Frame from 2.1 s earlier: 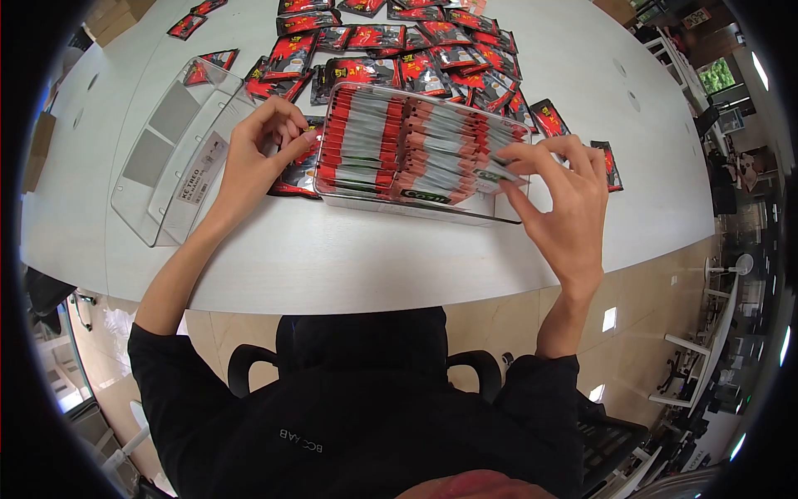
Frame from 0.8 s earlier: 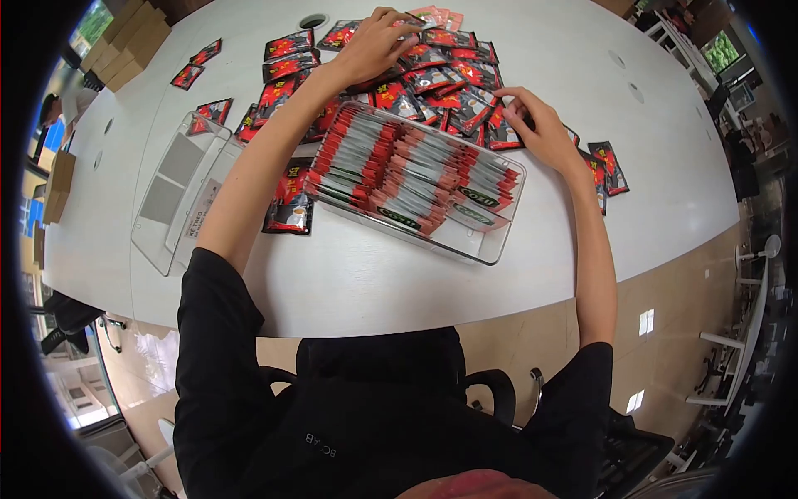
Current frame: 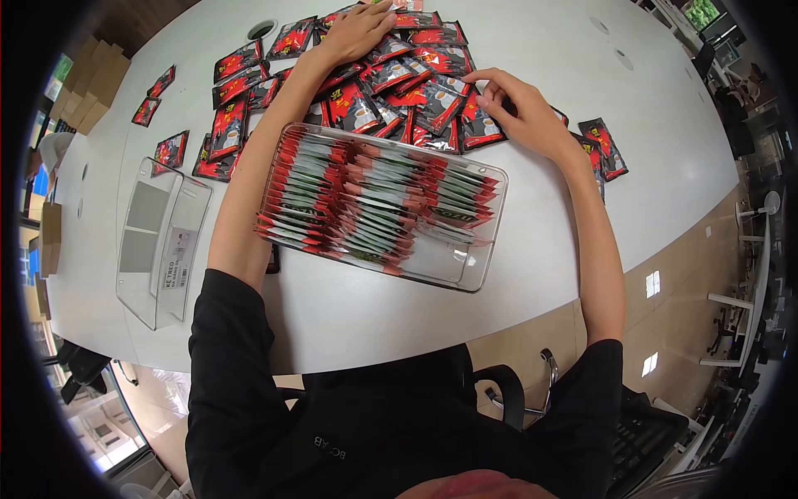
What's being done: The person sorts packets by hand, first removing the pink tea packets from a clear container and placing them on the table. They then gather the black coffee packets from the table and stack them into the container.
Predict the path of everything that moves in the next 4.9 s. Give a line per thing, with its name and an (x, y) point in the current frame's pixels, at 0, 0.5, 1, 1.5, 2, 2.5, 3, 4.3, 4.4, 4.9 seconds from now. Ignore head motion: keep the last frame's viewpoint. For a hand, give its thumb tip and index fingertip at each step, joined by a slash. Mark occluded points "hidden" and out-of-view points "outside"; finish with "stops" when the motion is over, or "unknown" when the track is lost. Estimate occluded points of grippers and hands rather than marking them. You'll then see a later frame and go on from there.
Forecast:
pink Cozy tea packet: (389, 4) (379, 5) (444, 53) (442, 182) (439, 254) (439, 254) (439, 254) (439, 254) (439, 254) hidden
pink Cozy tea packet: hidden hidden hidden hidden hidden (392, 3) (392, 7) (417, 58) (451, 156) (495, 262)
left hand: (384, 23)/(385, 4) (378, 5)/outside outside (495, 217)/(544, 225) (471, 26)/(469, 4) (398, 33)/(398, 12) (393, 23)/(402, 10) (484, 52)/(481, 24) (500, 124)/(515, 78) (502, 212)/(551, 175)
right hand: (482, 103)/(468, 83) (482, 104)/(469, 83) (485, 107)/(471, 84) (488, 114)/(473, 87) (485, 105)/(473, 85) (471, 88)/(457, 67) (470, 85)/(455, 65) (478, 85)/(473, 55) (476, 85)/(473, 53) (468, 98)/(472, 53)

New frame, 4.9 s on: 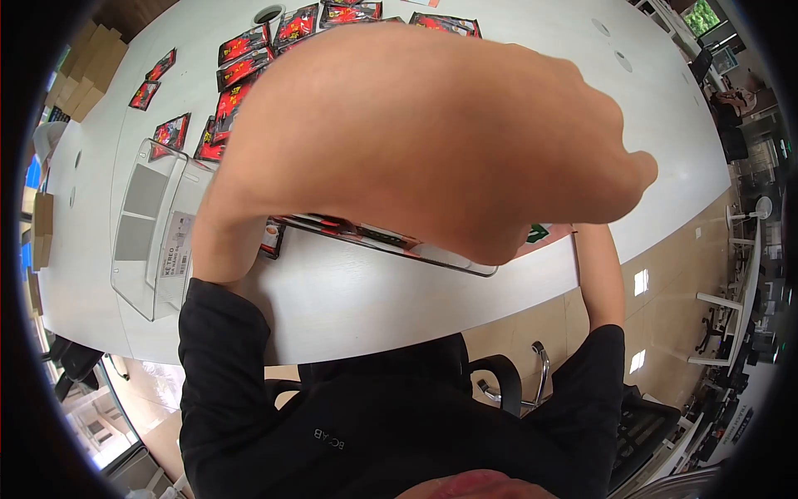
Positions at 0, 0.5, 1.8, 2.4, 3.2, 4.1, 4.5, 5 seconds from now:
pink Cozy tea packet: (539, 237) (521, 257) hidden hidden hidden hidden hidden hidden
left hand: (534, 195)/(578, 163) (506, 212)/(553, 192) (509, 229)/(552, 214) (525, 240)/(563, 229) (502, 249)/(509, 240) (492, 230)/(515, 223) (497, 242)/(505, 239) (501, 245)/(572, 223)

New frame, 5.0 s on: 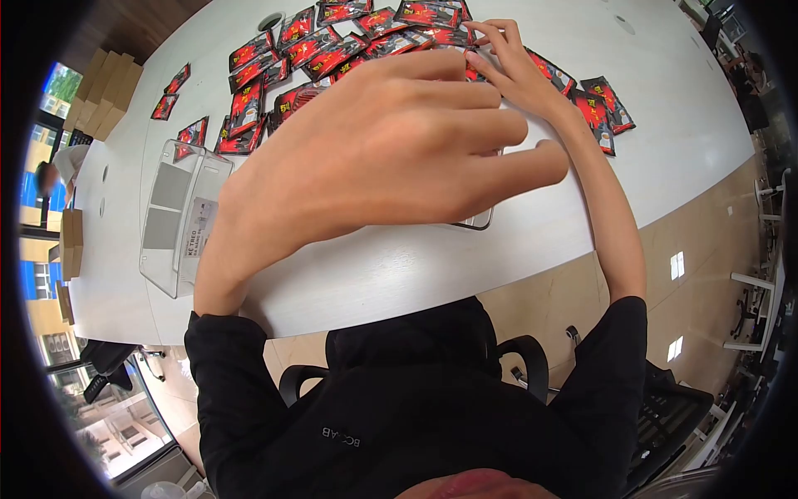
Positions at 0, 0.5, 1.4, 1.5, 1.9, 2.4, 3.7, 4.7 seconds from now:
pink Cozy tea packet: hidden hidden outside outside outside (393, 7) (388, 221) (450, 188)
left hand: (470, 182)/(539, 150) (437, 57)/(448, 25) (404, 2)/outside outside (390, 4)/outside (401, 20)/(387, 1) (358, 247)/(352, 254) (279, 183)/(261, 177)
right hand: (469, 57)/(466, 25) (469, 58)/(464, 28) (470, 54)/(466, 33) (471, 54)/(466, 33) (469, 56)/(465, 35) (468, 61)/(465, 39) (406, 243)/(416, 174) (472, 194)/(462, 164)

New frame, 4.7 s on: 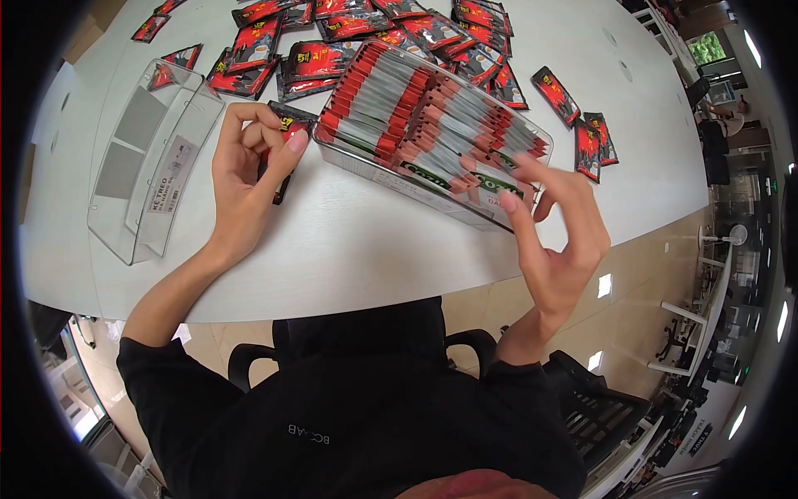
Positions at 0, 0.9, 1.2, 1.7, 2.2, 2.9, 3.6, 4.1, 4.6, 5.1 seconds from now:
clear container filled with tea packets: (431, 135) (431, 135) (431, 135) (431, 135) (431, 135) (431, 135) (431, 135) (413, 111) stops
pink Cozy tea packet: (497, 187) (488, 202) (493, 196) (492, 194) (488, 195) (486, 191) (490, 155) stops
left hand: (300, 138)/(277, 125) (303, 138)/(281, 127) (303, 138)/(281, 127) (304, 138)/(283, 126) (305, 139)/(283, 128) (308, 142)/(287, 132) (302, 138)/(286, 131) (283, 130)/(274, 125) (271, 115)/(271, 119) (279, 118)/(273, 116)
right hand: (515, 197)/(524, 170) (501, 204)/(528, 181) (511, 193)/(519, 176) (501, 194)/(518, 188) (495, 190)/(509, 174) (484, 162)/(491, 156) (495, 239)/(567, 132) (524, 152)/(556, 66) (470, 76)/(467, 32) (524, 56)/(534, 60)

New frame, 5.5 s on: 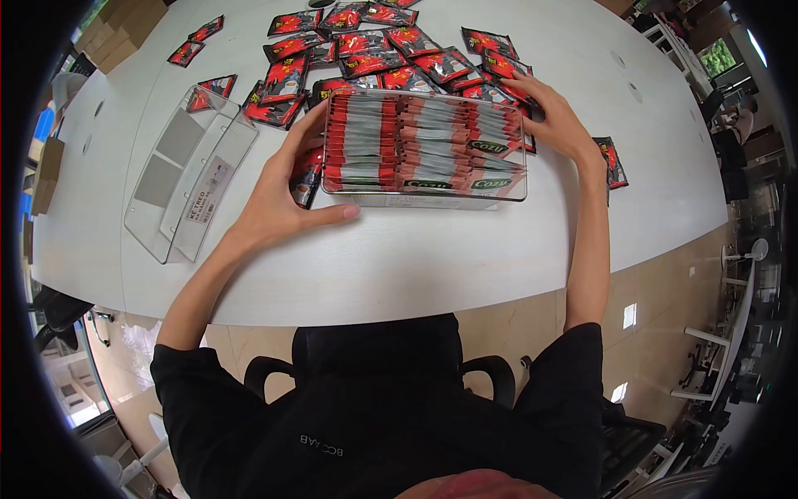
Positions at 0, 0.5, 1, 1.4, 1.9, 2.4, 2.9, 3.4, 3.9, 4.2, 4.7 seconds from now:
clear container filled with tea packets: (424, 146) (459, 172) (490, 192) (555, 218) (607, 164) stops
clear plastic container with grey panels: (190, 173) (190, 173) (190, 173) (190, 173) (190, 173) (190, 173) (190, 173) (190, 173) (190, 158) (159, 193) (390, 282)
stack of black and red coffee packets: hidden hidden hidden (408, 90) (414, 91) (403, 154) (372, 170) (406, 140) (428, 130) (461, 96) (547, 68)
black and red coffee packet: hidden hidden hidden (445, 109) (445, 109) (436, 174) (407, 192) stops
black and red coffee packet: hidden hidden hidden (367, 65) (367, 65) (388, 102) (327, 125) stops
black and red coffee packet: hidden hidden hidden (446, 67) (446, 67) (442, 66) (395, 118) (375, 117) stops
left hand: (356, 211)/(325, 107) (373, 239)/(362, 137) (393, 217)/(397, 189) (450, 228)/(447, 199) (443, 144)/(438, 87) (382, 176)/(421, 143) (340, 193)/(368, 167) (339, 170)/(366, 144) (206, 187)/(188, 180) (175, 252)/(166, 256) (371, 341)/(371, 343)
right hand: (510, 116)/(509, 83) (530, 263)/(542, 118) (483, 271)/(583, 223) (538, 279)/(623, 267) (602, 212)/(662, 216) (450, 92)/(464, 65) (434, 115)/(440, 114) (404, 156)/(418, 81) (433, 134)/(424, 80) (462, 107)/(477, 57) (536, 75)/(603, 58)

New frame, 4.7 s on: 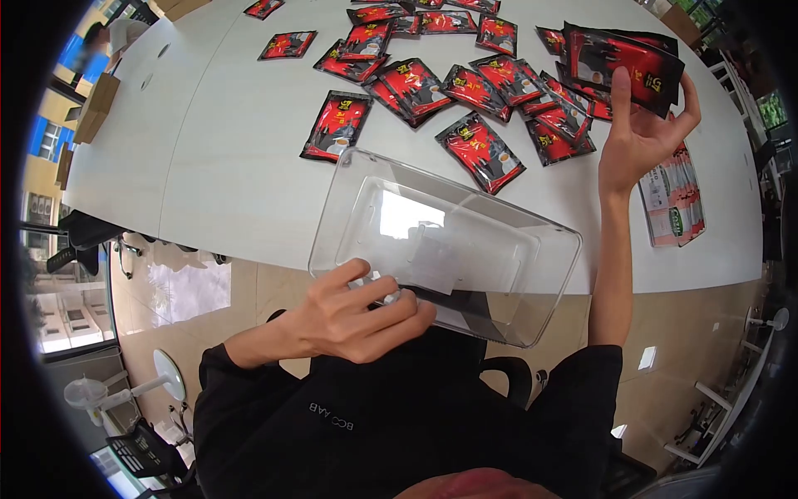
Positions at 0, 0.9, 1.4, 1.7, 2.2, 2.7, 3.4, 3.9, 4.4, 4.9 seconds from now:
clear plastic container with grey panels: (445, 247) (477, 146) (479, 137) stops
stack of black and red coffee packets: (622, 67) (617, 67) (426, 95) (440, 81) stops
black and red coffee packet: (337, 126) (337, 126) (337, 126) (337, 126) (337, 126) (345, 108) (322, 59) (322, 60) stops
black and red coffee packet: hidden hidden hidden hidden hidden hidden (563, 91) (572, 119) (576, 116) (600, 78)
left hand: (414, 302)/(415, 303) (462, 206)/(464, 187) (412, 105)/(396, 77) (407, 103)/(380, 62) (366, 69)/(356, 50) (353, 117)/(345, 88) (318, 49)/(310, 42) stops
right hand: (612, 71)/(671, 68) (616, 75)/(674, 55) (460, 109)/(435, 74) (462, 87)/(458, 59) (560, 53)/(568, 44) (556, 131)/(565, 86) (575, 92)/(570, 75) (569, 155)/(578, 87) (571, 150)/(580, 99) (573, 98)/(605, 74)

